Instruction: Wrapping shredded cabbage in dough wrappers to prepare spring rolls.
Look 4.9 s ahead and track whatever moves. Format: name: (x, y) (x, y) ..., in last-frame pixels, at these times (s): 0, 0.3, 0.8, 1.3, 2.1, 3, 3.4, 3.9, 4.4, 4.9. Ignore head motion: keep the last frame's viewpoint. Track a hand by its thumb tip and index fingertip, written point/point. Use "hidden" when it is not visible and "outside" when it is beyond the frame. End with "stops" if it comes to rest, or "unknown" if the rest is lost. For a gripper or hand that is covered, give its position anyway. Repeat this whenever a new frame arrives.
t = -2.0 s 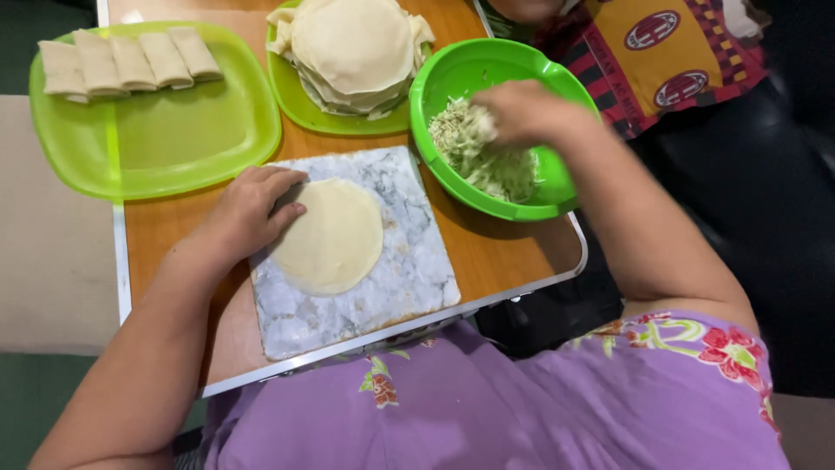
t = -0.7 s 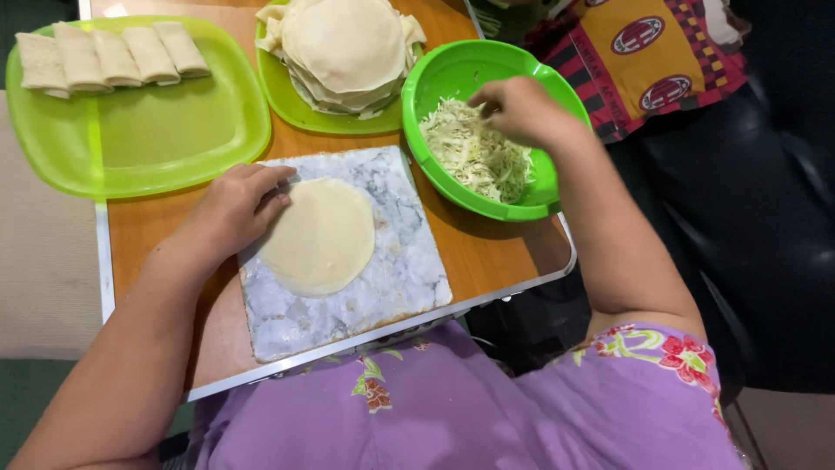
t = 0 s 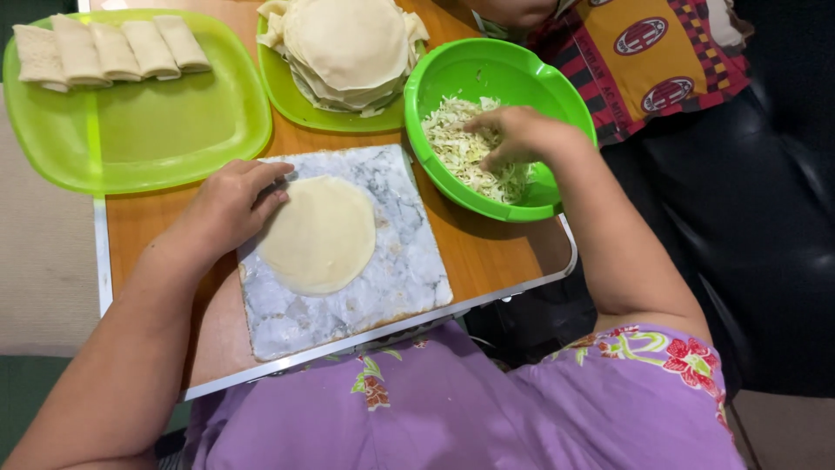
pinch of shredded cabbage: hidden hidden hidden (499, 118) (316, 243) (304, 261) (302, 258) (313, 237) (307, 247) (307, 247)
left hand: (284, 197)/(289, 169) (283, 199)/(286, 170) (282, 198)/(285, 170) (282, 194)/(288, 159) (272, 178)/(272, 149) (304, 287)/(292, 250) (314, 285)/(302, 247) (313, 253)/(313, 224) (303, 215)/(308, 189) (299, 214)/(304, 189)
right hand: (483, 171)/(465, 130) (496, 146)/(490, 132) (500, 156)/(485, 131) (505, 131)/(497, 121) (324, 241)/(314, 239) (319, 249)/(320, 239) (361, 189)/(350, 177) (479, 152)/(471, 132) (493, 117)/(493, 112) (479, 147)/(480, 132)

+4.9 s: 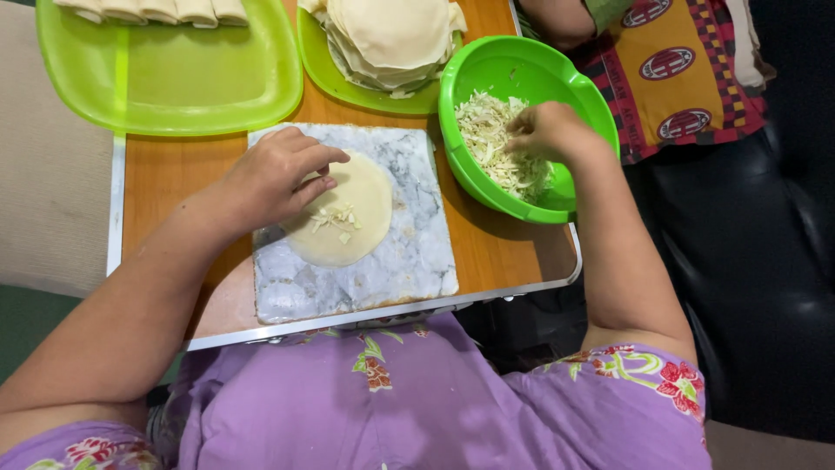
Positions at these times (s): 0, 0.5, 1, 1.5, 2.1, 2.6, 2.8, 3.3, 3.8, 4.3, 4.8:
pinch of shredded cabbage: (334, 215) (334, 215) (334, 215) (334, 215) (324, 228) (326, 226) (325, 224) (325, 231) (329, 227) stops
pinch of shredded cabbage: (508, 140) (528, 113) (376, 172) (323, 231) hidden hidden hidden hidden hidden hidden hidden
left hand: (333, 185)/(342, 161) (330, 179)/(338, 156) (313, 161)/(327, 155) (302, 204)/(310, 193) (287, 204)/(302, 192) (296, 207)/(301, 201) (298, 208)/(301, 202) (298, 203)/(308, 193) (309, 209)/(321, 187) (307, 226)/(312, 201) (328, 251)/(314, 202)
right hand: (511, 147)/(513, 132) (531, 114)/(531, 108) (379, 171)/(375, 163) (327, 235)/(316, 226) (332, 224)/(331, 208) (333, 211)/(326, 201) (333, 211)/(322, 203) (329, 221)/(327, 211) (335, 260)/(315, 203) (330, 237)/(324, 205) (345, 233)/(336, 207)

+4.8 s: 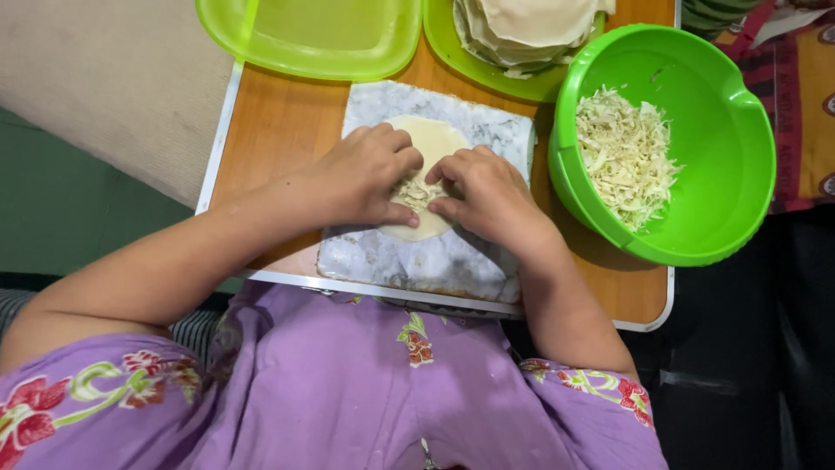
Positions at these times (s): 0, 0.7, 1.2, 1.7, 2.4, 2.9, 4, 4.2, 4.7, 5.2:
round dough wrapper: (421, 174) (421, 174) (421, 174) (421, 174) (421, 174) (418, 173) (416, 159) (416, 160) (421, 165) (440, 176)
pinch of shredded cabbage: (416, 193) (415, 195) (406, 189) (403, 185) (398, 191) (407, 197) hidden hidden hidden hidden
left hand: (412, 224)/(414, 171) (411, 205)/(412, 182) (396, 174)/(403, 163) (396, 182)/(403, 167) (400, 188)/(409, 176) (402, 207)/(415, 197) (401, 168)/(413, 164) (400, 176)/(413, 175) (402, 176)/(415, 167) (427, 223)/(436, 210)
right hand: (434, 212)/(433, 183) (435, 198)/(436, 188) (403, 230)/(408, 167) (406, 208)/(414, 179) (408, 250)/(410, 231) (407, 232)/(416, 234) (426, 173)/(430, 169) (425, 175)/(426, 171) (429, 177)/(437, 166) (466, 214)/(465, 189)

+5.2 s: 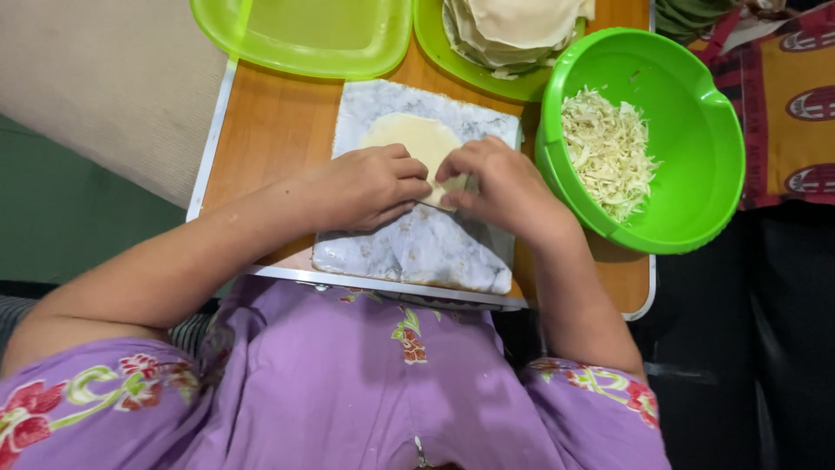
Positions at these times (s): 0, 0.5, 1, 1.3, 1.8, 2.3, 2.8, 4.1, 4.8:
round dough wrapper: (423, 157) (435, 160) (435, 156) (441, 170) (431, 170) (427, 164) (394, 159) (365, 169) (381, 165)
left hand: (410, 209)/(419, 196) (430, 230)/(426, 211) (451, 190)/(459, 183) (458, 134)/(472, 150) (449, 127)/(460, 157) (421, 164)/(432, 151) (407, 241)/(420, 219) (408, 249)/(429, 203) (422, 265)/(425, 202)
right hand: (447, 199)/(446, 175) (458, 220)/(459, 212) (458, 208)/(462, 199) (446, 203)/(447, 202) (428, 212)/(424, 195) (436, 200)/(429, 182) (441, 183)/(438, 149) (366, 155)/(360, 150) (387, 150)/(391, 142)

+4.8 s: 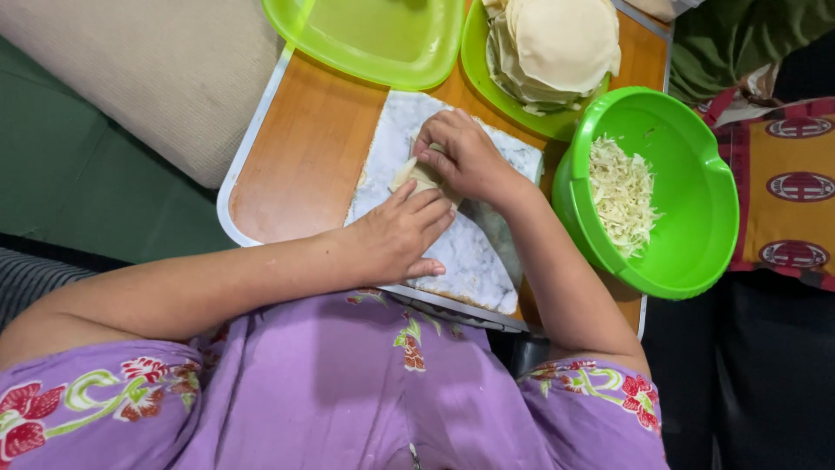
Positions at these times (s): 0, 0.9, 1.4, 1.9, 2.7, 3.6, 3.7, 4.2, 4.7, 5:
round dough wrapper: (417, 174) (436, 171) (439, 167) (442, 165) (455, 164) (444, 163) (443, 161) stops
left hand: (438, 275)/(450, 214) (404, 188)/(419, 168) (390, 175)/(385, 164) (393, 169)/(384, 165) (436, 174)/(429, 168) (380, 193)/(384, 166) (382, 185)/(384, 163) (394, 173)/(381, 169) (390, 164)/(380, 152) (392, 191)/(388, 168)
right hand: (421, 158)/(426, 151) (443, 195)/(446, 183) (423, 205)/(427, 190) (420, 208)/(426, 196) (438, 199)/(437, 192) (422, 202)/(420, 182) (421, 196)/(421, 173) (422, 184)/(428, 184) stops

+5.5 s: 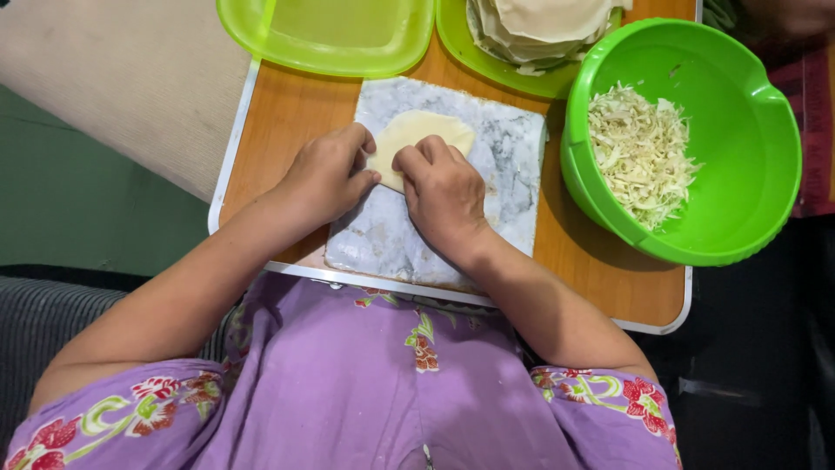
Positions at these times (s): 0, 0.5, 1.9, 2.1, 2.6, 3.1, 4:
round dough wrapper: (415, 138) (413, 139) (416, 144) (414, 144) (413, 142) (430, 150) (435, 155)
left hand: (378, 177)/(367, 152) (372, 167)/(370, 136) (362, 178)/(379, 163) (367, 179)/(378, 161) (391, 179)/(385, 147) (409, 170)/(425, 140) (419, 210)/(440, 188)
right hand: (405, 170)/(401, 167) (403, 183)/(396, 175) (405, 185)/(405, 171) (401, 183)/(406, 179) (407, 174)/(412, 159) (421, 176)/(426, 142) (448, 178)/(450, 131)

